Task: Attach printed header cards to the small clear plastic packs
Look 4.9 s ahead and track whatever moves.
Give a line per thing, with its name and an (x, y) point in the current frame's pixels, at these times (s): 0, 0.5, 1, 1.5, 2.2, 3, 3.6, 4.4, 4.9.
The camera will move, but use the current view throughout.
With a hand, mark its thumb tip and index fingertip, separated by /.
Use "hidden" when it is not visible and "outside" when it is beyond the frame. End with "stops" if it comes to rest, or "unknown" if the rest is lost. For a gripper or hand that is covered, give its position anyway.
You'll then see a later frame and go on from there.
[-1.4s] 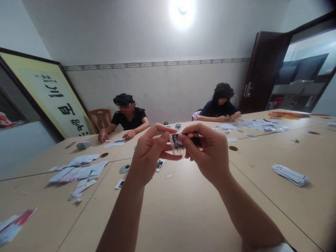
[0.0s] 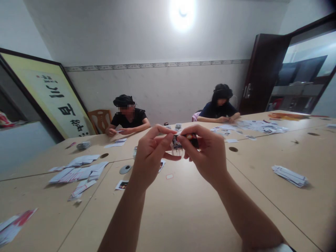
black printed header card: (185, 141) (184, 140) (185, 140) (182, 140) (180, 139) (178, 137) (181, 138) stops
left hand: (178, 133)/(175, 137) (186, 144)/(176, 137) (179, 135)/(175, 136) (177, 135)/(174, 137) (174, 134)/(171, 137) (172, 132)/(168, 135) (171, 134)/(169, 137) (174, 136)/(169, 140) (176, 136)/(171, 141)
right hand: (178, 138)/(181, 141) (180, 138)/(181, 140) (179, 137)/(181, 139) (176, 136)/(180, 139) (174, 137)/(189, 137) (182, 131)/(192, 139) (188, 130)/(196, 140) stops

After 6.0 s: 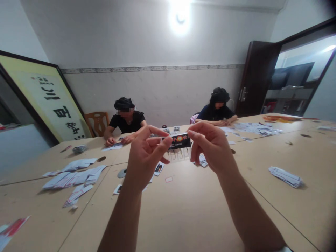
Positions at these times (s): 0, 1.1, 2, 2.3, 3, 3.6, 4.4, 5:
small clear plastic pack: (178, 148) (174, 137) (175, 135) (174, 135) (172, 136) stops
black printed header card: (179, 141) (176, 130) (176, 129) (175, 129) (173, 131) stops
left hand: (174, 136)/(165, 139) (165, 132)/(160, 135) (164, 129)/(162, 132) (165, 130)/(162, 131) (165, 131)/(162, 135) (167, 135)/(162, 139) (166, 133)/(163, 138) (167, 136)/(163, 140)
right hand: (187, 130)/(189, 137) (180, 133)/(185, 129) (180, 134)/(184, 129) (178, 135)/(183, 131) (177, 137)/(181, 133) stops

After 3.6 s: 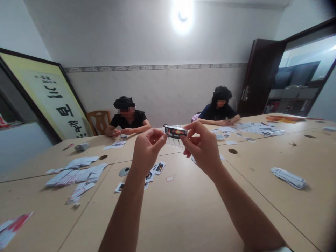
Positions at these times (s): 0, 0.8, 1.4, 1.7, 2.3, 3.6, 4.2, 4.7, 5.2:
small clear plastic pack: (175, 137) (175, 136) (175, 138) (174, 139) (174, 138) (175, 139) (164, 138) (134, 149) (137, 149)
black printed header card: (176, 132) (176, 130) (175, 132) (174, 132) (175, 132) (176, 132) (166, 132) hidden hidden
left hand: (170, 134)/(165, 138) (168, 132)/(165, 138) (170, 135)/(166, 140) (170, 135)/(165, 139) (171, 133)/(161, 140) (170, 139)/(164, 127) (161, 131)/(156, 132) (136, 143)/(133, 145) unknown
right hand: (181, 136)/(184, 133) (181, 135)/(184, 132) (180, 137)/(183, 133) (179, 137)/(182, 133) (180, 137)/(183, 133) (181, 137)/(185, 131) (173, 135)/(172, 131) (180, 132)/(180, 130) (176, 138)/(175, 137)

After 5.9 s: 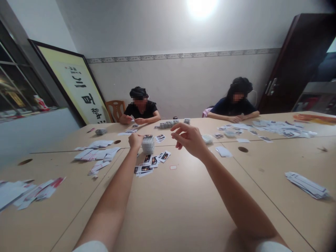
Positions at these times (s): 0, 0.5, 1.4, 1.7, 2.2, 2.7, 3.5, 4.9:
black printed header card: hidden (165, 157) (167, 152) (169, 154) (168, 153) (166, 149) (166, 147) (165, 144)
small bunch of printed cards: hidden hidden hidden (171, 163) (170, 161) (170, 155) (170, 153) (169, 158)
left hand: (144, 135)/(140, 134) (146, 133)/(141, 131) (169, 149)/(169, 145) (169, 150)/(168, 147) (167, 149)/(166, 147) (164, 147)/(164, 146) (165, 148)/(165, 148) (163, 144)/(163, 144)
right hand: (171, 134)/(172, 134) (171, 147)/(172, 147) (174, 149)/(174, 147) (171, 153)/(169, 146) (169, 151)/(168, 148) stops

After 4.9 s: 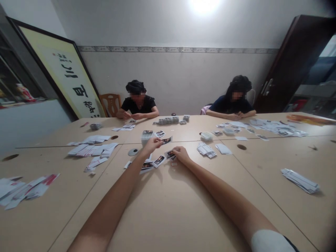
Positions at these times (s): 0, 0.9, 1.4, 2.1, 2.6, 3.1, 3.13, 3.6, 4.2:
black printed header card: (167, 141) (170, 134) (173, 136) hidden hidden hidden hidden (170, 144) (172, 139)
white backing paper: (168, 141) (174, 132) (176, 139) (173, 135) (176, 134) (178, 135) (178, 135) (203, 119) (228, 141)
left hand: (164, 140)/(163, 141) (166, 135)/(166, 135) (170, 138)/(165, 136) (166, 141)/(165, 145) (170, 144)/(165, 147) (169, 143)/(165, 147) (169, 143)/(165, 148) (168, 138)/(162, 140) (174, 144)/(166, 135)
right hand: (170, 148)/(170, 147) (172, 136)/(171, 136) (178, 131)/(174, 131) (182, 129)/(178, 130) (184, 128)/(179, 129) (182, 128)/(179, 130) (182, 128)/(179, 130) (197, 121)/(196, 120) (222, 138)/(223, 137)

